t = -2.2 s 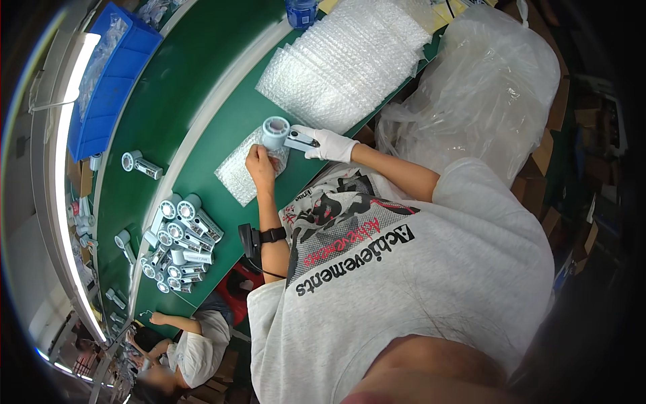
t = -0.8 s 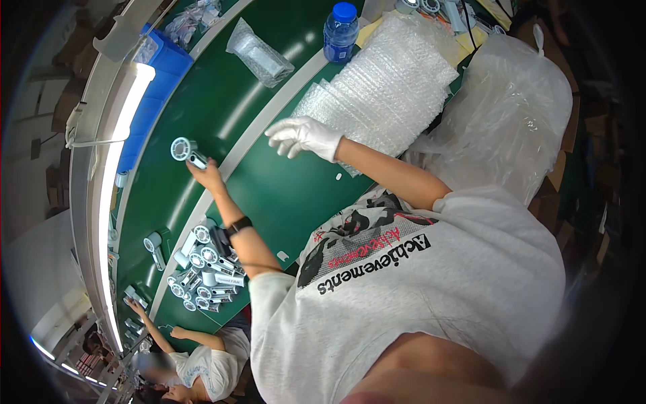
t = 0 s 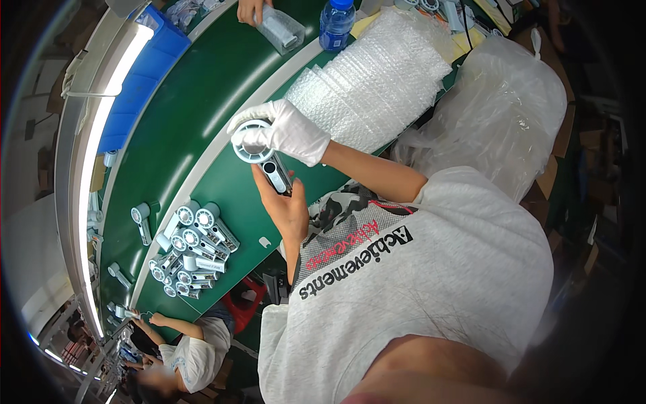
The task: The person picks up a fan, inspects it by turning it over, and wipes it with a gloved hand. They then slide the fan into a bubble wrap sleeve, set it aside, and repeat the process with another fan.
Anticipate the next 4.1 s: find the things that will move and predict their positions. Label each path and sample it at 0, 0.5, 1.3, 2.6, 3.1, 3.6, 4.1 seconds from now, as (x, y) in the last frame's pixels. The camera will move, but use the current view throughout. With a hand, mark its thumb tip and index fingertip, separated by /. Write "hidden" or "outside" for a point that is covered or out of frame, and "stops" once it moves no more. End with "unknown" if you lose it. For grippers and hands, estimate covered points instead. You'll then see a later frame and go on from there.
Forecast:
light blue handheld fan: (263, 158) (257, 156) (274, 197) (318, 120) (336, 141) (312, 148) (270, 83)
bubble wrap sleeve: hidden hidden hidden hidden (282, 131) (267, 154) (265, 76)
left hand: (295, 179)/(253, 158) (288, 163)/(241, 150) (227, 179)/(252, 153) (322, 153)/(318, 146) (315, 148)/(308, 152) (298, 142)/(296, 144) (270, 112)/(265, 111)
right hand: (242, 141)/(233, 132) (236, 144)/(225, 135) (265, 186)/(235, 146) (324, 118)/(308, 125) (347, 166)/(334, 143) (326, 160)/(319, 146) (274, 85)/(266, 73)

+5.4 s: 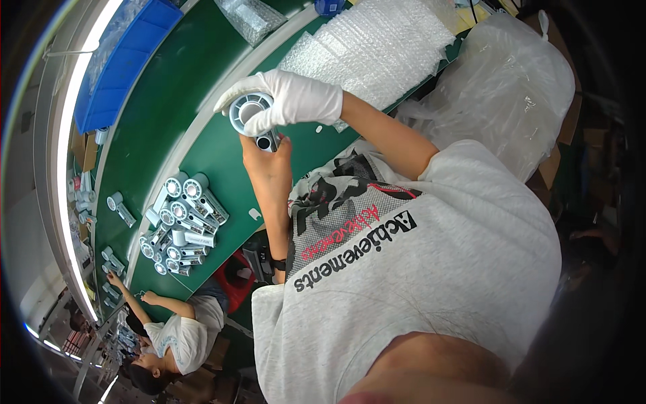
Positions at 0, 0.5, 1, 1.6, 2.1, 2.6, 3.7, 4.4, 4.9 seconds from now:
light blue handheld fan: (257, 123) (265, 126) (271, 148) (280, 196) (255, 163) (289, 91) (296, 102) outside outside
bubble wrap sleeve: hidden hidden hidden hidden hidden hidden (246, 103) outside outside
light blue handheld fan: (121, 209) (121, 209) (121, 209) (121, 209) (121, 209) (121, 209) (121, 209) (111, 152) (183, 135)
left hand: (283, 137)/(261, 121) (296, 139)/(253, 117) (270, 143)/(219, 137) (217, 154)/(251, 118) (192, 153)/(205, 112) (304, 104)/(307, 87) (280, 105)/(278, 105) (121, 145)/(97, 163) (214, 134)/(187, 118)
right hand: (245, 122)/(224, 109) (259, 127)/(229, 92) (254, 114)/(225, 98) (262, 162)/(219, 112) (278, 169)/(260, 124) (269, 108)/(254, 114) (302, 116)/(297, 111) (236, 52)/(229, 56) (216, 111)/(205, 80)

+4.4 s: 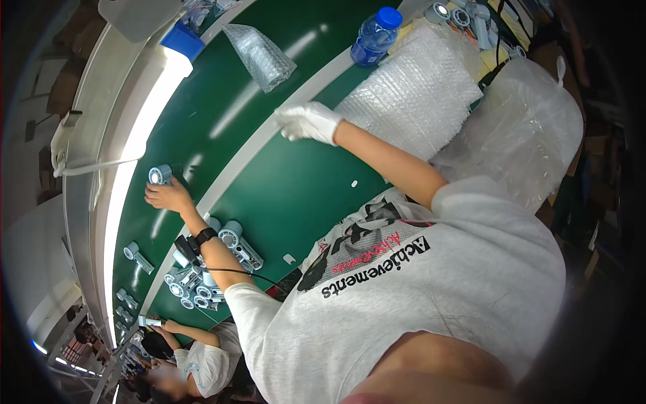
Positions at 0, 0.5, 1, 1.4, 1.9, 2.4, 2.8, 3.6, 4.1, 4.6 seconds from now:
light blue handheld fan: (161, 179) (239, 168) (302, 181) (313, 167) (326, 150) (318, 166) (303, 165) (325, 112) (377, 117) (345, 162)
bubble wrap sleeve: hidden hidden hidden hidden hidden hidden hidden hidden (318, 151) (300, 169)
left hand: (170, 177)/(146, 185) (260, 180)/(237, 162) (335, 210)/(308, 185) (344, 206)/(303, 173) (352, 193)/(311, 171) (272, 196)/(320, 170) (269, 185)/(293, 166) (348, 156)/(357, 144) (328, 178)/(324, 173) (321, 178)/(320, 176)
right hand: (282, 112)/(276, 115) (266, 155)/(259, 130) (293, 178)/(278, 168) (312, 178)/(292, 163) (314, 181)/(295, 151) (317, 204)/(284, 150) (325, 205)/(298, 186) (320, 156)/(309, 166) (386, 145)/(379, 150) (359, 192)/(353, 166)

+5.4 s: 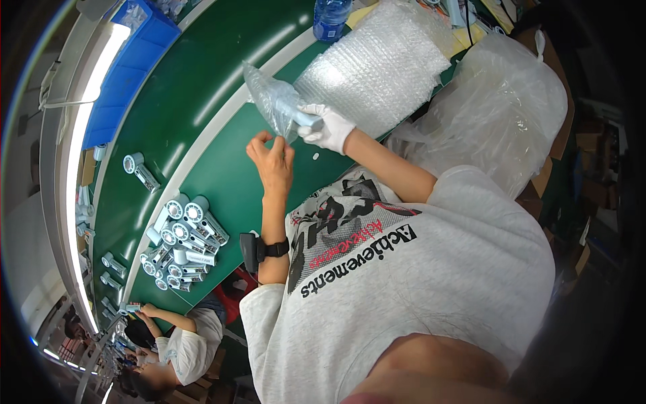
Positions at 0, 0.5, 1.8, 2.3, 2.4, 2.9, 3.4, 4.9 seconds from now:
light blue handheld fan: (288, 109) (273, 18) (273, 18) (273, 18) (273, 18) (273, 18) (273, 18) hidden
bubble wrap sleeve: (273, 101) (273, 19) (273, 19) (273, 19) (273, 19) (273, 19) (273, 19) hidden
light blue handheld fan: (140, 171) (135, 153) (287, 143) (265, 128) (262, 143) (269, 147) (261, 126) (323, 140)
left hand: (286, 142)/(281, 140) (155, 147)/(133, 155) (294, 160)/(264, 132) (278, 154)/(236, 145) (251, 182)/(245, 149) (218, 163)/(247, 133) (209, 145)/(231, 116) (298, 135)/(298, 134)
right hand: (306, 109)/(286, 110) (264, 52)/(255, 61) (265, 111)/(251, 101) (253, 134)/(238, 106) (260, 150)/(231, 117) (284, 171)/(256, 160) (288, 178)/(277, 144) (341, 160)/(334, 139)

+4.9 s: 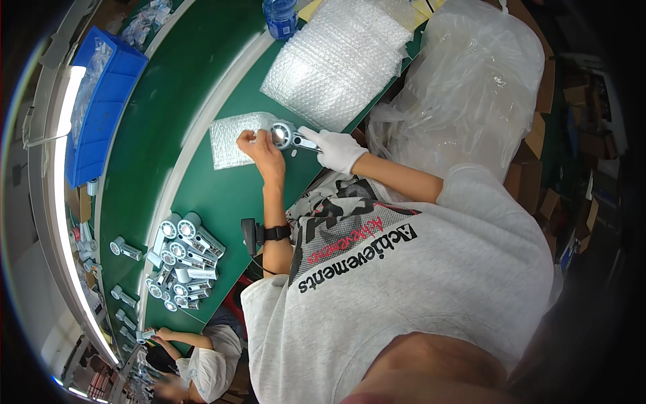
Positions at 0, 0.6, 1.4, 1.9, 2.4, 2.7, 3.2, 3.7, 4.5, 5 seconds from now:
light blue handheld fan: (295, 138) (192, 70) (205, 66) (205, 66) (205, 66) (205, 66) (205, 66) hidden hidden hidden
bubble wrap sleeve: (238, 139) (186, 67) (207, 65) (207, 65) (207, 65) (207, 65) (207, 65) (207, 65) hidden hidden
light blue handheld fan: (199, 235) (199, 235) (240, 188) (254, 197) (263, 214) (236, 196) (239, 195) (211, 199) (216, 152) (252, 130)
left hand: (270, 133)/(270, 132) (218, 181)/(209, 183) (255, 185)/(234, 189) (264, 190)/(234, 180) (280, 193)/(238, 181) (260, 182)/(205, 191) (191, 202)/(208, 153) (178, 184)/(195, 145) (184, 160)/(186, 138) (335, 124)/(328, 113)
right hand: (318, 150)/(307, 130) (202, 78)/(199, 81) (209, 174)/(204, 168) (231, 180)/(204, 169) (223, 190)/(192, 166) (224, 214)/(184, 172) (217, 186)/(171, 164) (261, 239)/(213, 181) (247, 182)/(241, 167) (249, 126)/(237, 138)

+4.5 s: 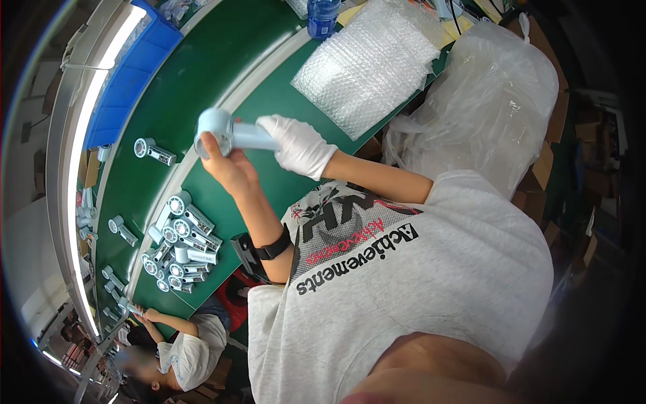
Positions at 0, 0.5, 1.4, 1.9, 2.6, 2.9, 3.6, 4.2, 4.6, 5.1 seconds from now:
light blue handheld fan: (237, 135) (280, 115) (320, 133) (287, 129) (337, 104) (340, 109) (282, 122) (278, 80) outside outside
bubble wrap sleeve: hidden hidden (269, 144) (225, 113) (248, 112) (243, 118) (231, 138) (257, 65) outside outside
light blue handheld fan: (153, 151) (153, 151) (153, 151) (153, 151) (153, 151) (153, 151) (153, 151) (153, 151) (153, 151) (234, 157)
left hand: (203, 139)/(208, 119) (357, 129)/(351, 117) (291, 131)/(291, 131) (280, 134)/(278, 133) (288, 128)/(280, 128) (286, 113)/(277, 117) (255, 119)/(254, 120) (256, 115)/(254, 114) (279, 89)/(277, 80) (207, 158)/(230, 126)
right hand: (263, 171)/(259, 156) (274, 114)/(260, 124) (329, 149)/(328, 124) (303, 144)/(295, 138) (340, 124)/(337, 108) (346, 134)/(344, 113) (302, 133)/(296, 118) (287, 82)/(274, 85) (234, 10)/(236, 9) (248, 139)/(244, 119)

